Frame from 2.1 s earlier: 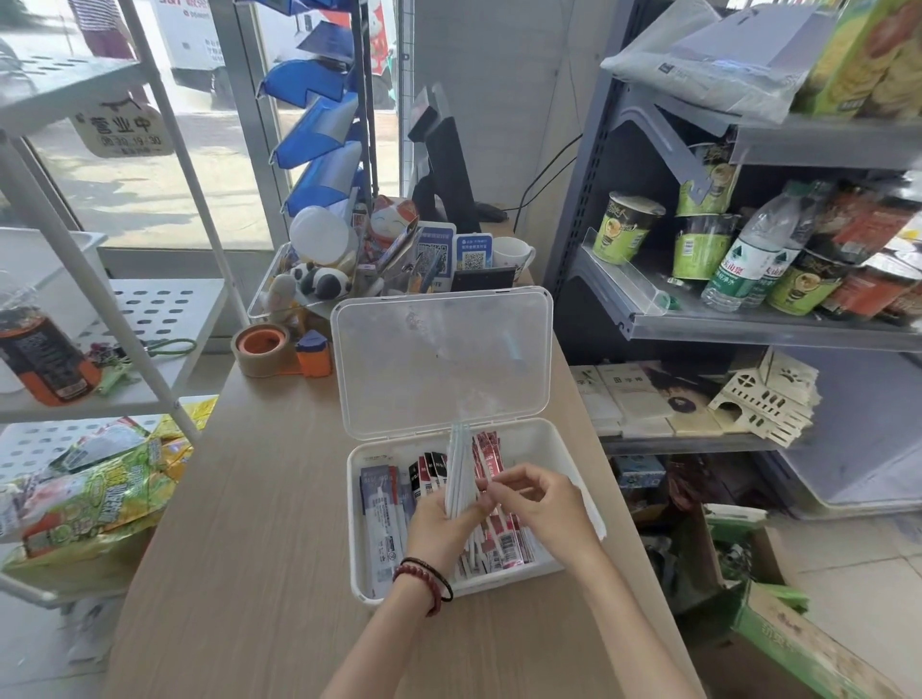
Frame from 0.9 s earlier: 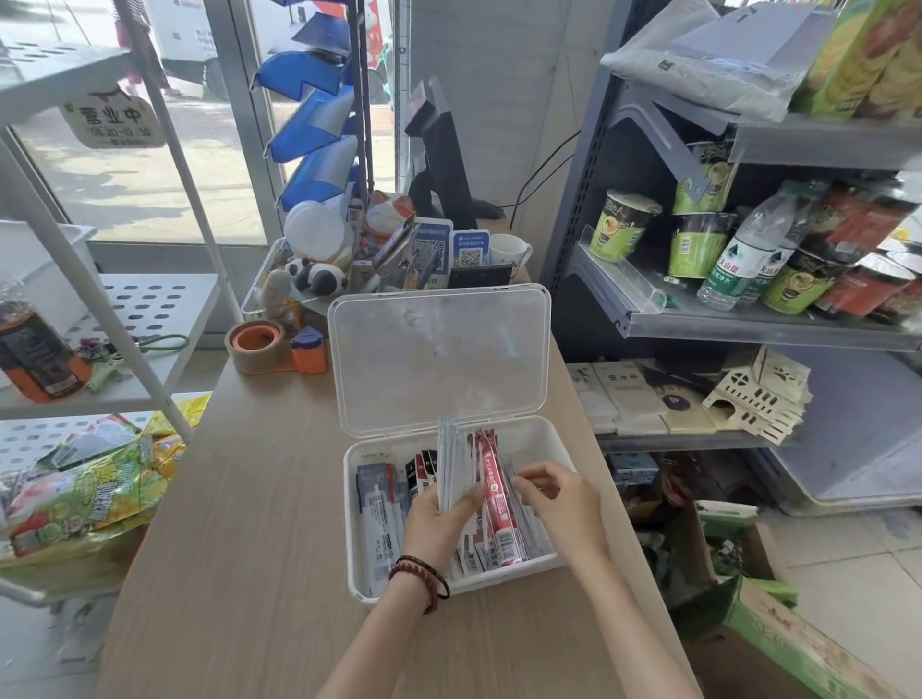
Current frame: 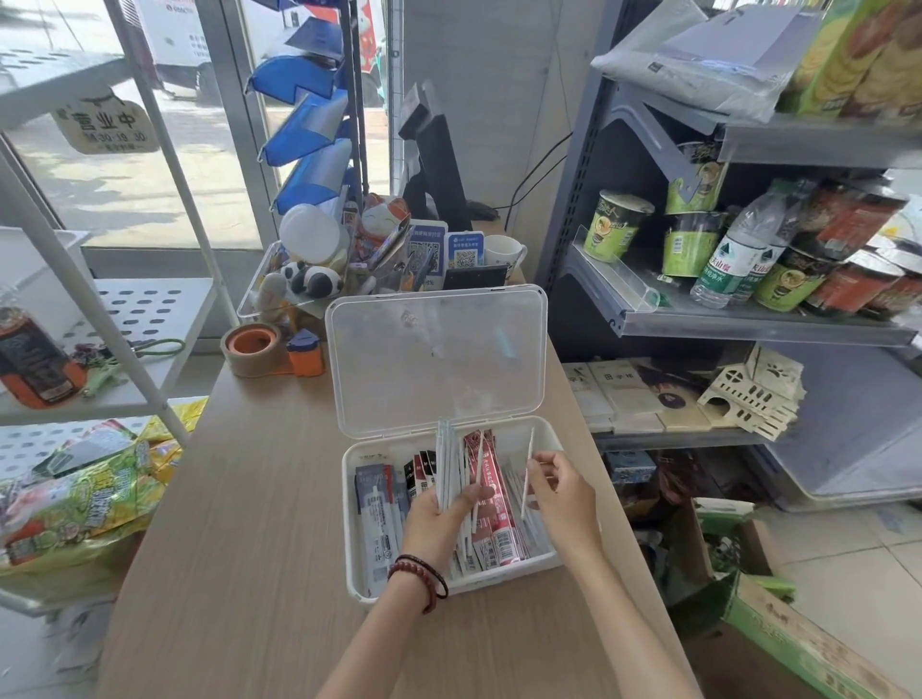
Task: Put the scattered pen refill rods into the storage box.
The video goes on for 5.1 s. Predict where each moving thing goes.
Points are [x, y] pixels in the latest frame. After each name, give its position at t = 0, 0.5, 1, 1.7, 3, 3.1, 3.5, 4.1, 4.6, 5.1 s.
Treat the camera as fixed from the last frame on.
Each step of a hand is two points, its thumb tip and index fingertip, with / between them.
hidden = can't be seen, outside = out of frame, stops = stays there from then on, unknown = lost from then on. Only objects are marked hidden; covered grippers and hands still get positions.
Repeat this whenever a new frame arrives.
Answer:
white pen refill: [527, 473] [519, 499] hidden hidden hidden hidden hidden hidden hidden hidden
left hand: [478, 483]/[489, 492] [475, 484]/[481, 486] [483, 485]/[483, 484] [479, 485]/[492, 495] [475, 481]/[490, 492] [476, 481]/[491, 493] [493, 492]/[487, 506] [497, 490]/[488, 499] [483, 487]/[478, 491] [491, 489]/[486, 481]
right hand: [530, 460]/[527, 461] [522, 488]/[523, 483] [500, 467]/[502, 469] [541, 451]/[538, 452] [542, 495]/[526, 488] [543, 490]/[528, 479] [494, 479]/[493, 472] [520, 466]/[516, 464] [517, 476]/[508, 471] [491, 487]/[489, 483]

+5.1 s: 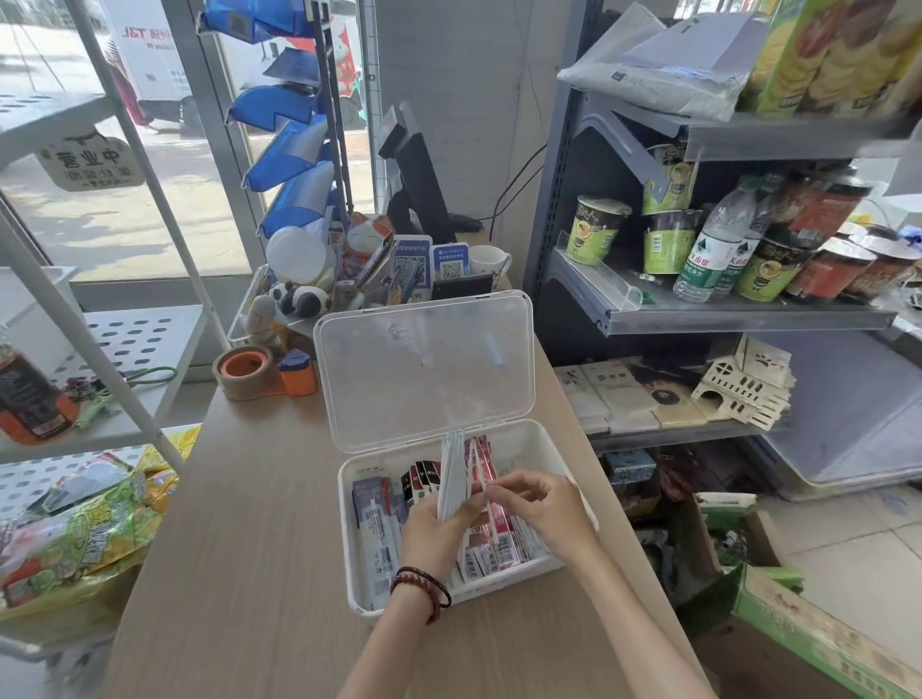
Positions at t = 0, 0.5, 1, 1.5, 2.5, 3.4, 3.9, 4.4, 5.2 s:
bundle of white pen refills: [454, 477] [458, 479] [437, 479] [435, 480] [457, 480] [440, 478] [455, 479] [446, 473] [439, 475]
white pen refill: [483, 478] [490, 482] [514, 482] [517, 495] hidden hidden hidden hidden hidden
white pen refill: hidden hidden hidden hidden hidden hidden [485, 514] [502, 488] [527, 474]
left hand: [486, 493]/[482, 486] [484, 496]/[489, 489] [469, 483]/[461, 481] [464, 487]/[467, 486] [485, 495]/[488, 496] [469, 487]/[468, 489] [486, 491]/[483, 497] [469, 488]/[476, 490] [461, 480]/[468, 478]
right hand: [486, 490]/[485, 488] [488, 490]/[490, 490] [511, 471]/[515, 472] [526, 496]/[521, 490] [493, 481]/[495, 481] [525, 494]/[512, 488] [482, 484]/[485, 491] [513, 463]/[513, 469] [529, 457]/[528, 451]

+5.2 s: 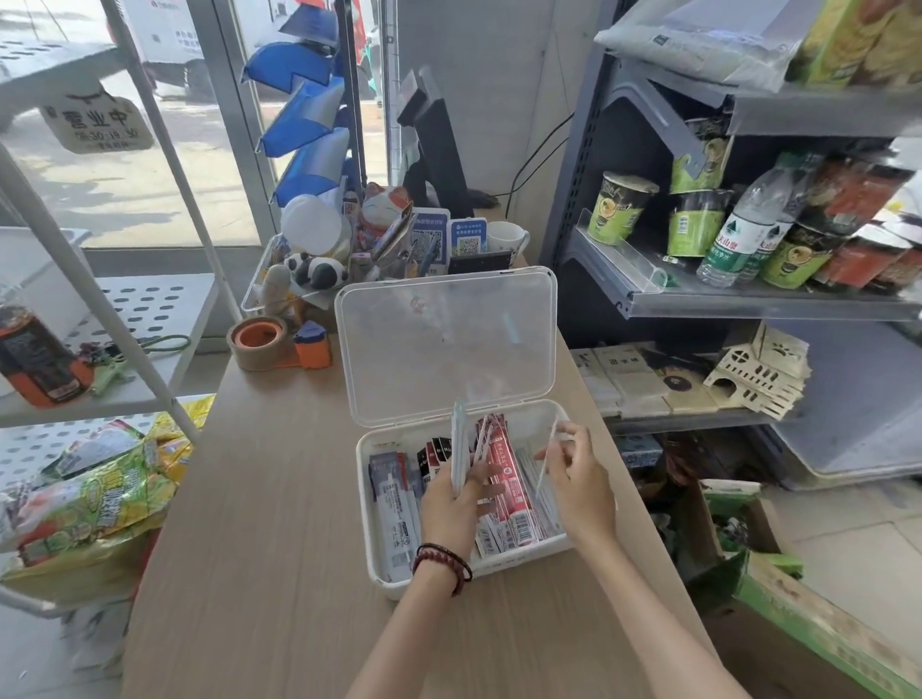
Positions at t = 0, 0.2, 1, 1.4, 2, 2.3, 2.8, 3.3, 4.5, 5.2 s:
white pen refill: hidden hidden hidden hidden [506, 463] [533, 462] hidden hidden hidden hidden
left hand: [482, 458]/[488, 457] [481, 456]/[487, 456] [482, 458]/[488, 458] [491, 455]/[492, 459] [493, 461]/[501, 460] [490, 457]/[495, 451] [490, 457]/[493, 457] [495, 465]/[499, 468] [484, 461]/[492, 460] [507, 467]/[506, 463]
right hand: [550, 438]/[549, 432] [525, 452]/[533, 458] [545, 475]/[533, 467] [523, 443]/[522, 458] [502, 471]/[507, 469] [529, 454]/[530, 454] [527, 456]/[530, 463] [496, 487]/[508, 470] [548, 477]/[541, 474] [516, 456]/[517, 463]

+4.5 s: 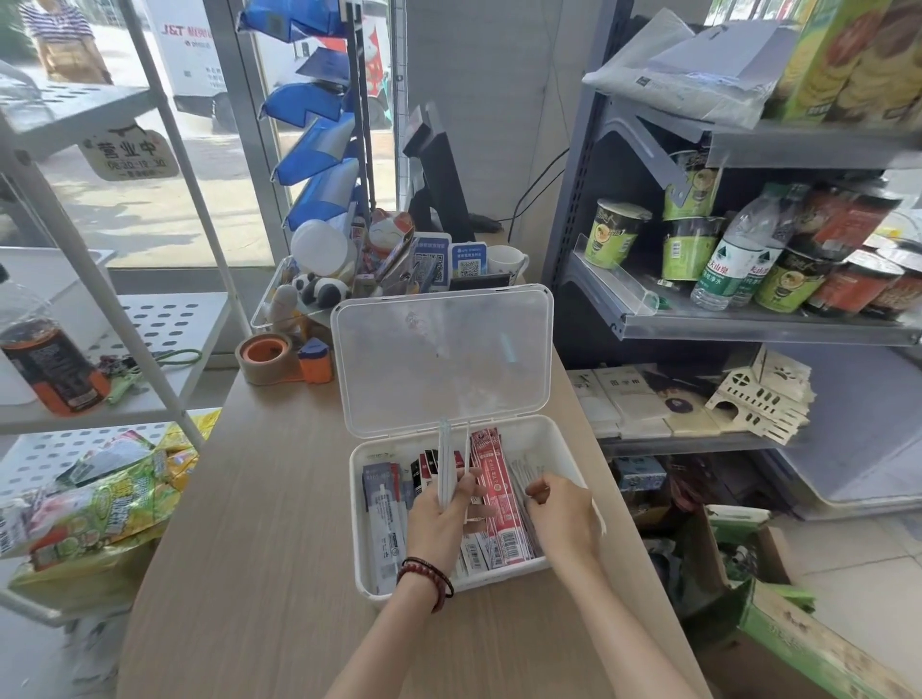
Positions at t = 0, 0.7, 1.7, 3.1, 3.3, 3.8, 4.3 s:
bundle of white pen refills: [447, 467] [463, 470] [453, 460] [470, 470] [471, 469] [482, 473] [457, 469]
white pen refill: hidden [490, 467] [534, 475] hidden hidden hidden hidden
white pen refill: hidden hidden hidden hidden hidden [502, 475] [527, 470]
left hand: [471, 474]/[479, 474] [492, 479]/[492, 476] [451, 455]/[465, 491] [486, 473]/[489, 476] [485, 474]/[487, 477] [502, 492]/[507, 489] [479, 479]/[490, 484]
right hand: [536, 493]/[530, 489] [500, 469]/[503, 477] [531, 462]/[530, 463] [496, 474]/[493, 486] [490, 483]/[491, 485] [494, 476]/[496, 484] [527, 461]/[523, 457]

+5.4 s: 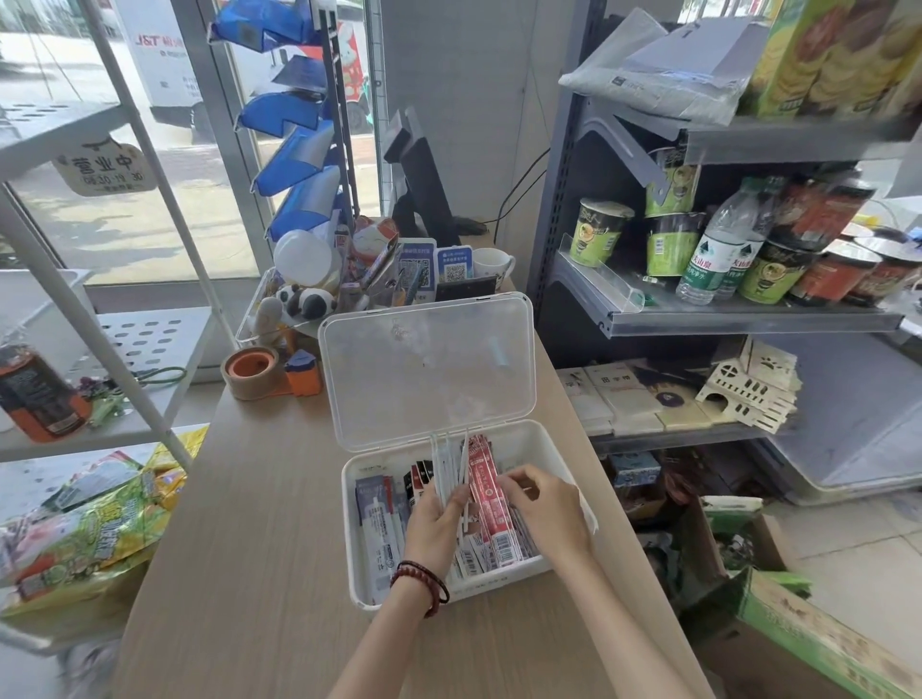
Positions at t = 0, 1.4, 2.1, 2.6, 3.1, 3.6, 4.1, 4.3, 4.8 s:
bundle of white pen refills: [447, 474] [451, 475] [454, 473] [469, 482] [450, 476] [449, 477] [457, 478] [467, 483] [446, 474]
white pen refill: hidden hidden hidden hidden hidden hidden [481, 507] [490, 494] [523, 477]
left hand: [467, 482]/[471, 478] [471, 485]/[480, 480] [477, 482]/[486, 480] [488, 492]/[494, 490] [470, 478]/[486, 486] [468, 486]/[477, 484] [484, 487]/[488, 490] [487, 490]/[492, 494] [463, 477]/[473, 478]
right hand: [498, 475]/[498, 483] [519, 475]/[522, 479] [495, 467]/[495, 481] [496, 474]/[498, 478] [514, 468]/[514, 468] [535, 495]/[518, 487] [493, 475]/[493, 479] [493, 476]/[495, 482] [530, 454]/[529, 457]

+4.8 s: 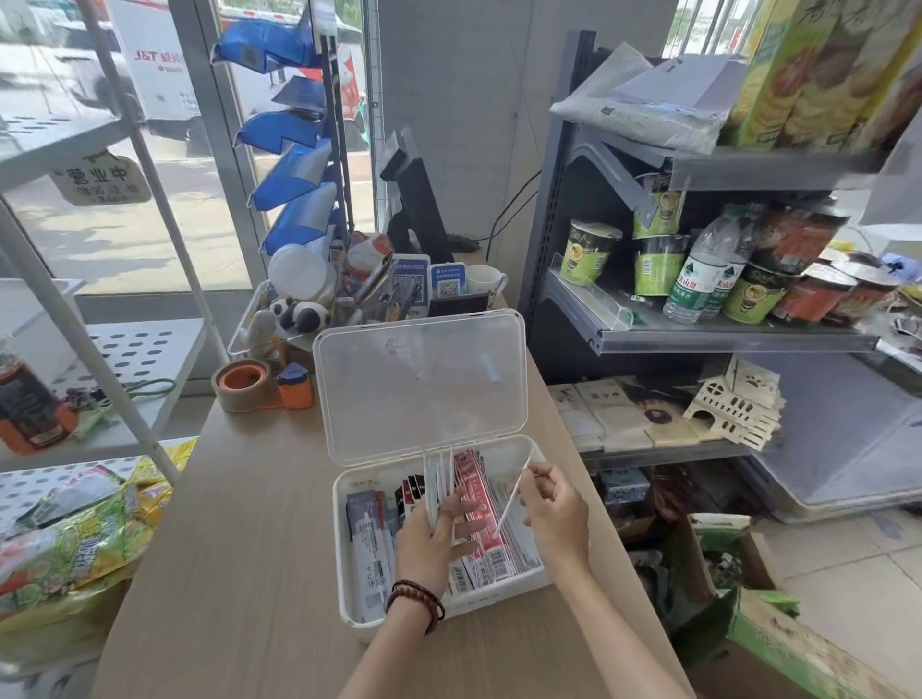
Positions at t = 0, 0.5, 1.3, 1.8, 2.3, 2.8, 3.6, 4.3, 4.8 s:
bundle of white pen refills: [438, 489] [433, 489] [444, 492] [458, 495] [433, 488] [444, 493] [436, 493] [424, 492] [434, 492]
white pen refill: [514, 491] [505, 510] hidden hidden hidden hidden hidden hidden hidden
white pen refill: hidden hidden hidden [499, 490] [511, 513] hidden hidden hidden hidden
left hand: [455, 492]/[465, 492] [451, 492]/[461, 496] [463, 497]/[475, 501] [475, 503]/[482, 504] [453, 491]/[468, 494] [470, 500]/[478, 495] [460, 498]/[471, 497] [446, 488]/[462, 486] [459, 491]/[476, 490]
right hand: [522, 469]/[521, 472] [512, 499]/[503, 495] [489, 481]/[492, 489] [501, 479]/[500, 484] [519, 507]/[516, 506] [488, 486]/[490, 496] [514, 480]/[511, 474] [496, 479]/[494, 484] [465, 519]/[471, 515]

